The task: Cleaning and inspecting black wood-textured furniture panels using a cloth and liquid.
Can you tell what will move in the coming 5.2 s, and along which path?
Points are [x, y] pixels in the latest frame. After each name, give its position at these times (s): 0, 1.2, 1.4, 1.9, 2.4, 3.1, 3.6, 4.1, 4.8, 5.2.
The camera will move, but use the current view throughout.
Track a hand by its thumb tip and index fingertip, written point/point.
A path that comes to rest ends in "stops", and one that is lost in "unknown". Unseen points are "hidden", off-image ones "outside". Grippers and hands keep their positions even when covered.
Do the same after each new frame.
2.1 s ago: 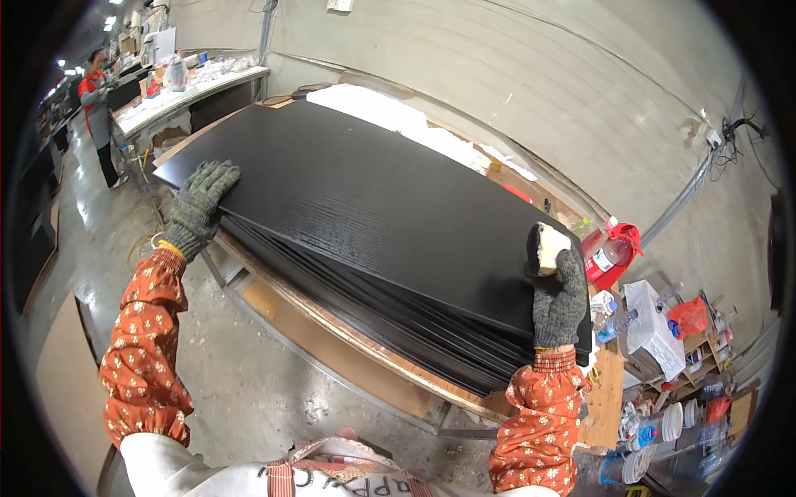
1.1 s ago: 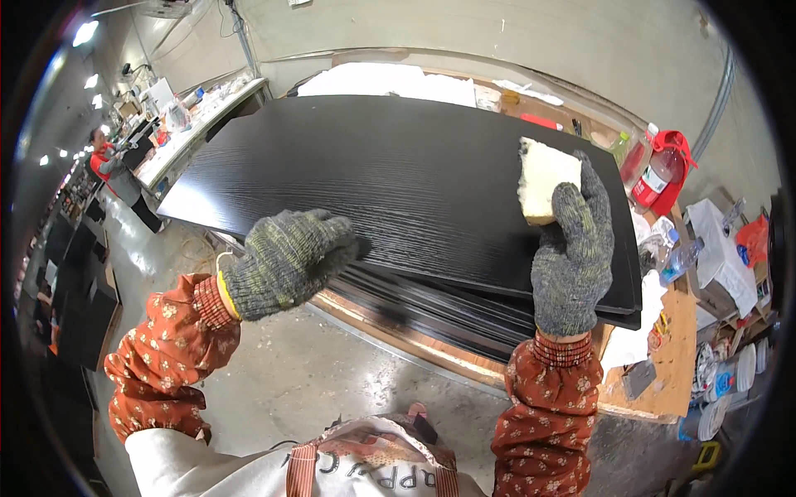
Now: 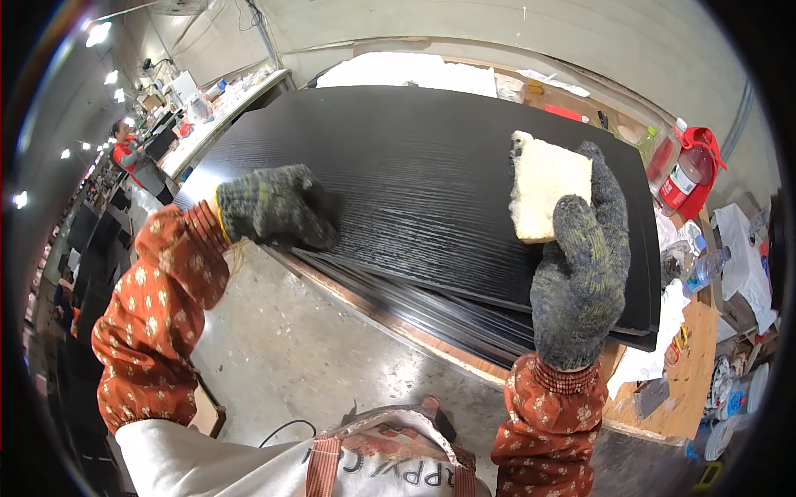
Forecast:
pale yellow sponge with black face: [547, 186] [559, 190] [547, 183] [587, 181] [597, 184] [581, 177] [577, 179] [572, 174] [563, 174] [573, 178]
left hand: [338, 245]/[346, 233] [403, 225]/[392, 220] [379, 203]/[373, 197] [350, 225]/[336, 230] [367, 244]/[355, 239] [427, 280]/[433, 265] [408, 276]/[415, 267] [431, 278]/[441, 262] [461, 249]/[466, 243] [497, 283]/[483, 264]
right hand: [555, 213]/[590, 163] [566, 201]/[587, 161] [560, 207]/[590, 161] [578, 224]/[590, 183] [594, 220]/[617, 186] [579, 209]/[601, 169] [574, 221]/[593, 174] [558, 220]/[598, 158] [570, 185]/[599, 157] [579, 195]/[614, 167]

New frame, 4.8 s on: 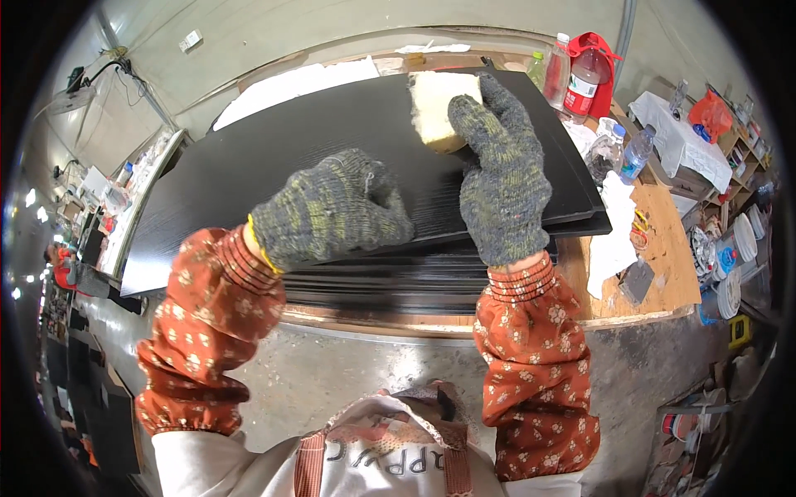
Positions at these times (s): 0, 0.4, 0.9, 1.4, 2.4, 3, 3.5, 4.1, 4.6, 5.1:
pale yellow sponge with black face: [442, 108] [452, 108] [478, 108] [505, 102] [220, 281] [458, 397] [433, 349] [352, 376] [373, 388] [373, 396]
white cloth: [612, 240] [612, 240] [612, 240] [612, 240] [612, 240] [612, 240] [612, 240] [619, 252] [582, 219] [611, 155]
left hand: [380, 214]/[384, 208] [427, 231]/[409, 222] [327, 257]/[331, 223] [234, 255]/[228, 235] [211, 331]/[211, 320] [439, 412]/[470, 379] [429, 375]/[439, 336] [320, 363]/[336, 363] [340, 385]/[355, 380] [342, 397]/[357, 385]
right hand: [446, 111]/[472, 82] [459, 116]/[489, 85] [499, 157]/[491, 111] [510, 148]/[532, 109] [215, 280]/[224, 247] [443, 391]/[445, 371] [519, 336]/[531, 311] [623, 234]/[634, 219] [572, 256]/[570, 234] [612, 165]/[626, 139]

